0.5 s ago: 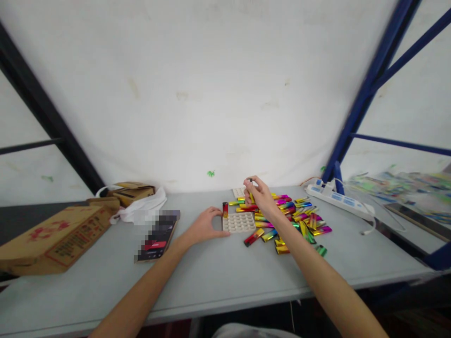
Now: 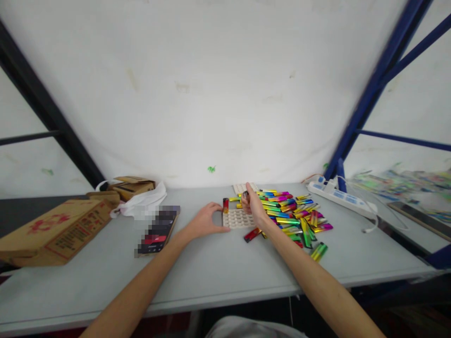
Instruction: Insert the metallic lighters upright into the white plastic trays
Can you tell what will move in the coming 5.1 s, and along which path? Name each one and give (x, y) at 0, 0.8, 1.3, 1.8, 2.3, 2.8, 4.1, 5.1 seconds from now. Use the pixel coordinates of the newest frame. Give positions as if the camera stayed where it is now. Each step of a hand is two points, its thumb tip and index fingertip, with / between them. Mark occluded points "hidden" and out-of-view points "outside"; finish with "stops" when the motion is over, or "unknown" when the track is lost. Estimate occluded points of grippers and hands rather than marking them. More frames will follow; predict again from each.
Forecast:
gold metallic lighter: (246, 199) (244, 203) (241, 201) (233, 204) stops
green metallic lighter: hidden hidden hidden hidden hidden hidden (276, 200) (243, 198)
right hand: (245, 183)/(248, 201) (242, 190)/(248, 203) (240, 187)/(239, 204) (233, 201)/(234, 199) (236, 206)/(234, 195) (279, 218)/(276, 216) (278, 206)/(276, 204) (243, 183)/(245, 203)

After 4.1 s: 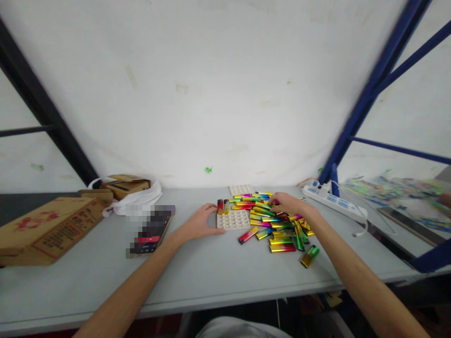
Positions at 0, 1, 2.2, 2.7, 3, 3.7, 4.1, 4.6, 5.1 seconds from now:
green metallic lighter: (271, 203) (238, 200) hidden (239, 201) (234, 200) (232, 205) stops
right hand: (272, 209)/(270, 207) (239, 185)/(240, 205) unknown

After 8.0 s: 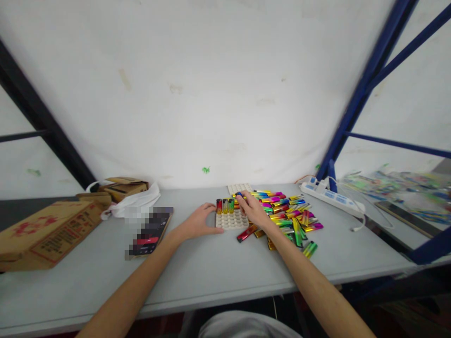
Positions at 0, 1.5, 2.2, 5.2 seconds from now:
magenta metallic lighter: hidden hidden (263, 218) (245, 206)
right hand: (237, 197)/(237, 202) (258, 198)/(256, 198) (258, 223)/(257, 223) (244, 196)/(245, 210)

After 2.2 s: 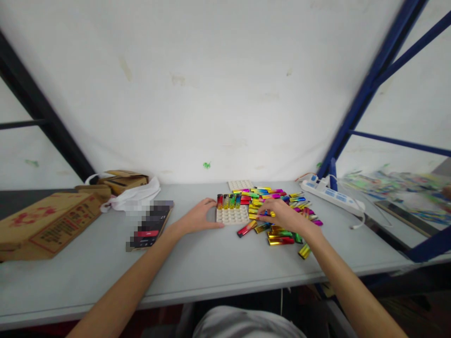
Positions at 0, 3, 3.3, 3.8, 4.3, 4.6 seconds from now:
magenta metallic lighter: (264, 213) (248, 201) (250, 197) (246, 198) (242, 200) (241, 200)
right hand: (258, 219)/(257, 219) (245, 191)/(246, 205) (250, 186)/(245, 199) (246, 192)/(246, 193) (245, 197)/(244, 196) (244, 199)/(243, 200)

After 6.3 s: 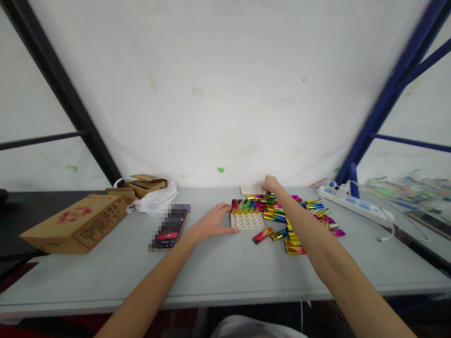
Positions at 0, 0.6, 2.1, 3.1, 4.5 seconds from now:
white plastic tray: (247, 221) (244, 219) (241, 212) stops
white plastic tray: (253, 189) (264, 183) (240, 230) (244, 228) (244, 228)
red metallic lighter: (263, 235) (263, 235) hidden (270, 236) (258, 208)
left hand: (240, 233)/(236, 215) (237, 230)/(234, 212) (233, 219)/(230, 205) stops
right hand: (264, 188)/(266, 183) (277, 180)/(275, 179) (246, 238)/(251, 226) (271, 239)/(266, 236) (255, 197)/(259, 211)

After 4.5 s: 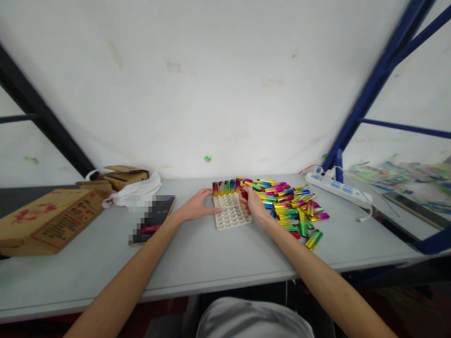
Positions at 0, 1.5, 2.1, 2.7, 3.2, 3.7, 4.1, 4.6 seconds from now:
red metallic lighter: (245, 196) hidden (223, 194) (217, 194) stops
left hand: (222, 211)/(218, 194) (226, 212)/(220, 197) (226, 213)/(220, 197) (226, 213)/(220, 198) (226, 213)/(220, 197) (216, 207)/(213, 203) (218, 208)/(217, 209) (218, 207)/(218, 209)

